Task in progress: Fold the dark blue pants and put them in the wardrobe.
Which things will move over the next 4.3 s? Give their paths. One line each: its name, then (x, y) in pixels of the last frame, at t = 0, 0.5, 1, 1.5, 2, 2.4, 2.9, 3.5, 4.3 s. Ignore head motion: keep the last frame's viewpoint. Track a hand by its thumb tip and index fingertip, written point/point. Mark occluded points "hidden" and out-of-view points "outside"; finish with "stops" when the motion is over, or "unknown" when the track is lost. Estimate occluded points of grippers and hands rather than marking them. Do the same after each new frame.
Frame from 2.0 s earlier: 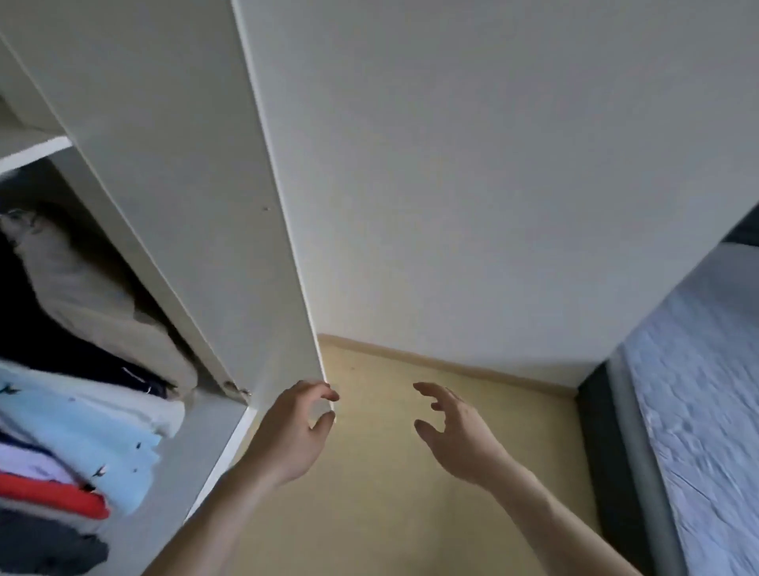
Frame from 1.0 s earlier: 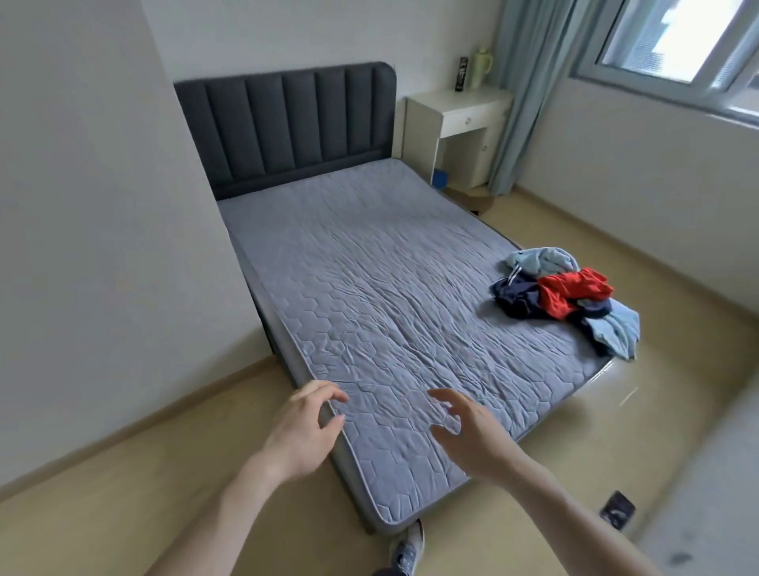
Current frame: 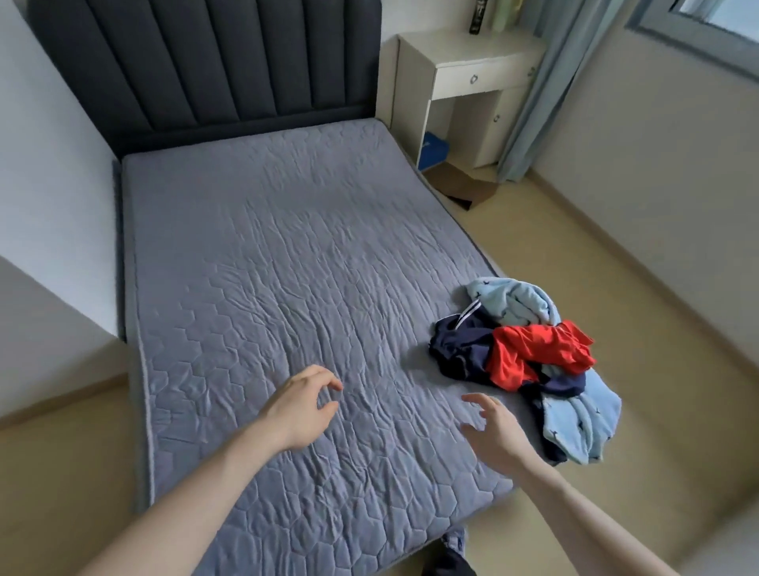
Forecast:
dark blue pants with white stripes: (464, 346) (464, 346) (465, 344) (445, 324) (435, 289) (360, 191) (297, 115) (364, 416) (359, 434)
left hand: (335, 400)/(342, 391) (421, 374)/(423, 371) (404, 402)/(409, 400) (430, 350)/(423, 322) (366, 230)/(368, 224) (225, 25)/(233, 24) outside (350, 494)/(340, 493) (380, 541)/(363, 547)
right hand: (462, 426)/(461, 398) (488, 377)/(489, 362) (462, 380)/(462, 377) (481, 313)/(471, 307) (506, 228)/(490, 199) (505, 12)/(472, 26) outside (443, 438)/(433, 438) (442, 506)/(436, 488)

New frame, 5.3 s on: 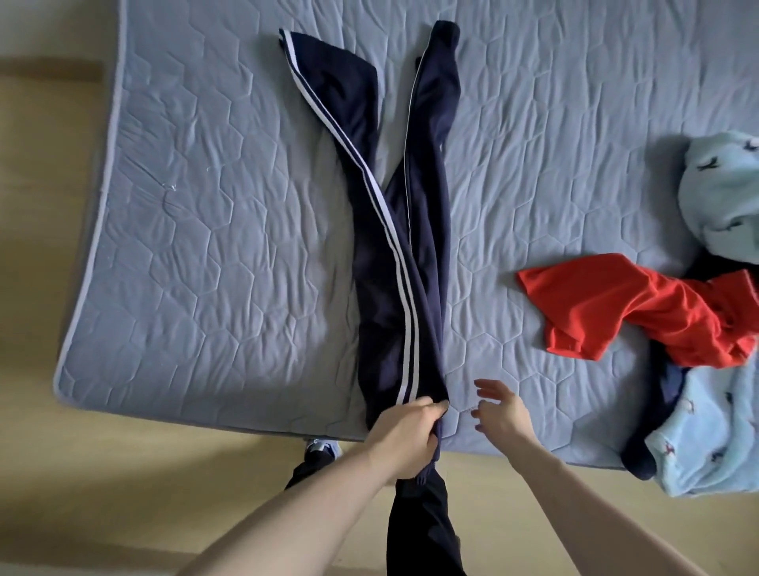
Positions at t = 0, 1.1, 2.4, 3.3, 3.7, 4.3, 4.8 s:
dark blue pants with white stripes: (401, 273) (391, 257) (413, 216) (408, 235) (410, 258) (408, 271) (416, 244)
left hand: (428, 428)/(444, 399) (354, 126)/(352, 116) (415, 128)/(391, 119) (395, 165)/(377, 164) (357, 350)/(347, 351) (388, 434)/(353, 421) (379, 357)/(356, 356)
right hand: (489, 410)/(473, 384) (387, 211)/(390, 193) (446, 243)/(442, 245) (425, 185)/(445, 156) (417, 347)/(443, 333) (405, 444)/(416, 439) (439, 374)/(443, 385)

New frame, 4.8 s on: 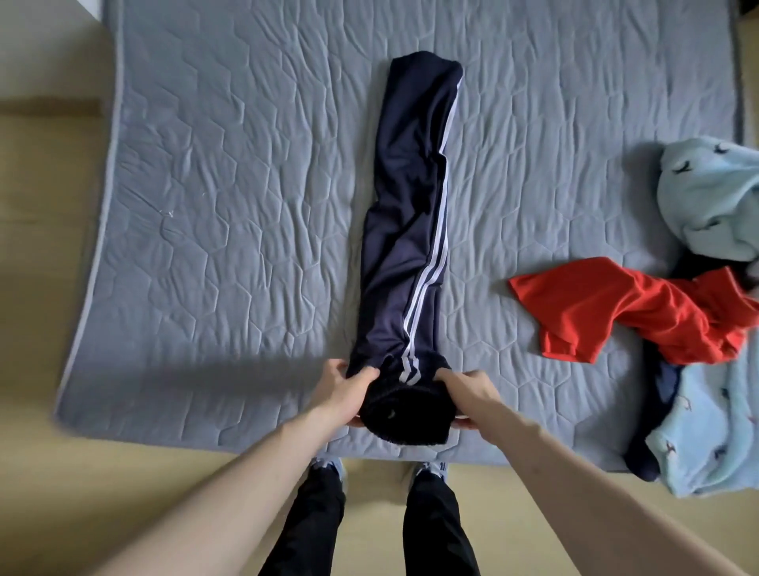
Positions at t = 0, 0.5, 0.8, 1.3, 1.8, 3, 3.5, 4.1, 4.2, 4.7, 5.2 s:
dark blue pants with white stripes: (406, 255) (412, 209) (410, 207) (408, 218) (406, 349) (415, 247) (423, 262) (422, 295) (426, 303) (381, 347) hidden
left hand: (376, 368)/(353, 369) (376, 208)/(375, 211) (374, 269)/(358, 274) (382, 296)/(374, 301) (362, 435)/(359, 447) (408, 183)/(384, 149) (415, 223)/(397, 198) (390, 269)/(379, 265) (388, 282)/(382, 283) (268, 337)/(282, 339) unknown
right hand: (435, 381)/(440, 392) (460, 207)/(451, 215) (427, 277)/(457, 272) (415, 292)/(428, 297) (420, 441)/(428, 445) (416, 299)/(444, 322) (444, 307)/(452, 308) (461, 297)/(476, 291) (469, 302)/(480, 296) (463, 300)/(478, 271) unknown

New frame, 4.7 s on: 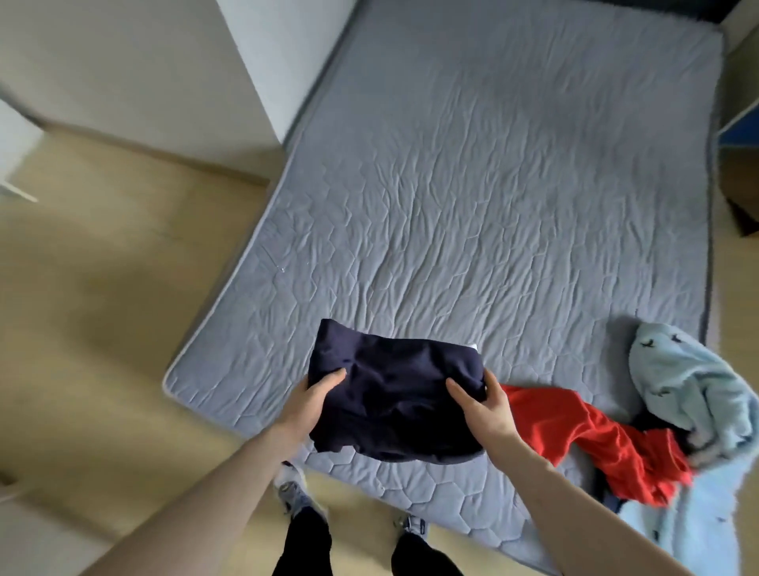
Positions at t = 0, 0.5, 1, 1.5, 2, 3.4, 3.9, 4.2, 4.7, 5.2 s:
dark blue pants with white stripes: (397, 395) (40, 407) outside outside outside hidden outside outside outside outside
left hand: (347, 373)/(348, 376) outside outside outside unknown
right hand: (445, 384)/(458, 371) (132, 337)/(165, 311) outside outside outside unknown

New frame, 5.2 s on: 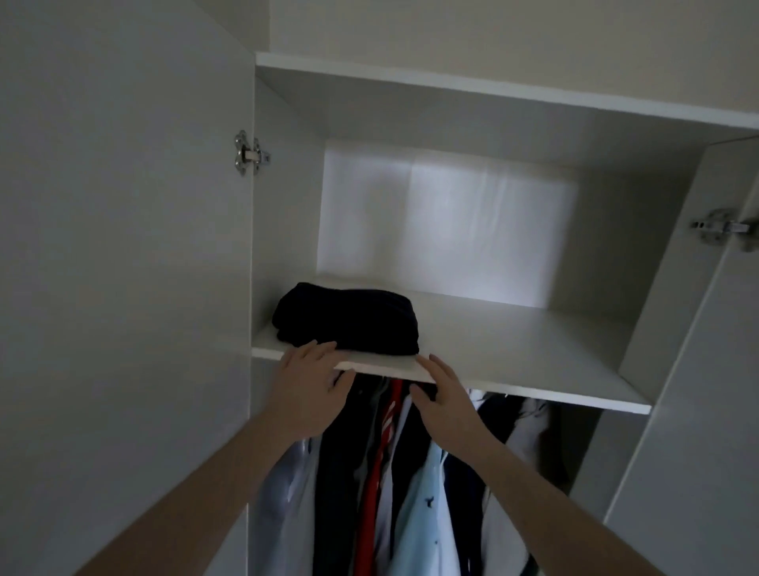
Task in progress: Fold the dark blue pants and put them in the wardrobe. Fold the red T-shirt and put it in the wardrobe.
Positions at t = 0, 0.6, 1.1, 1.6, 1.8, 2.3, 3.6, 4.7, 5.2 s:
left hand: (351, 368)/(348, 355) outside unknown
right hand: (413, 384)/(416, 354) outside unknown

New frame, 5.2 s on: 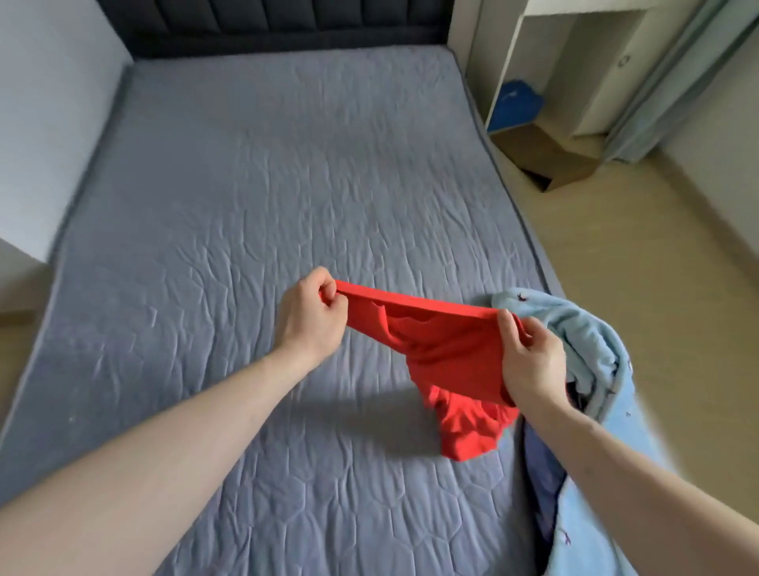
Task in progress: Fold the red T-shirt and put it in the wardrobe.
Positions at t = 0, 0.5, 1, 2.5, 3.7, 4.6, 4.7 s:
red T-shirt: (451, 356) (281, 185) (265, 269) (306, 482) (312, 469) (371, 477) (366, 481)
left hand: (330, 301)/(328, 300) (6, 95)/(44, 70) outside outside (218, 389)/(214, 395) (370, 417)/(373, 409) (340, 463)/(334, 449)
right hand: (506, 311)/(511, 348) (443, 97)/(460, 128) (353, 118)/(399, 145) outside (406, 392)/(434, 391) (445, 473)/(443, 457) (426, 495)/(422, 479)

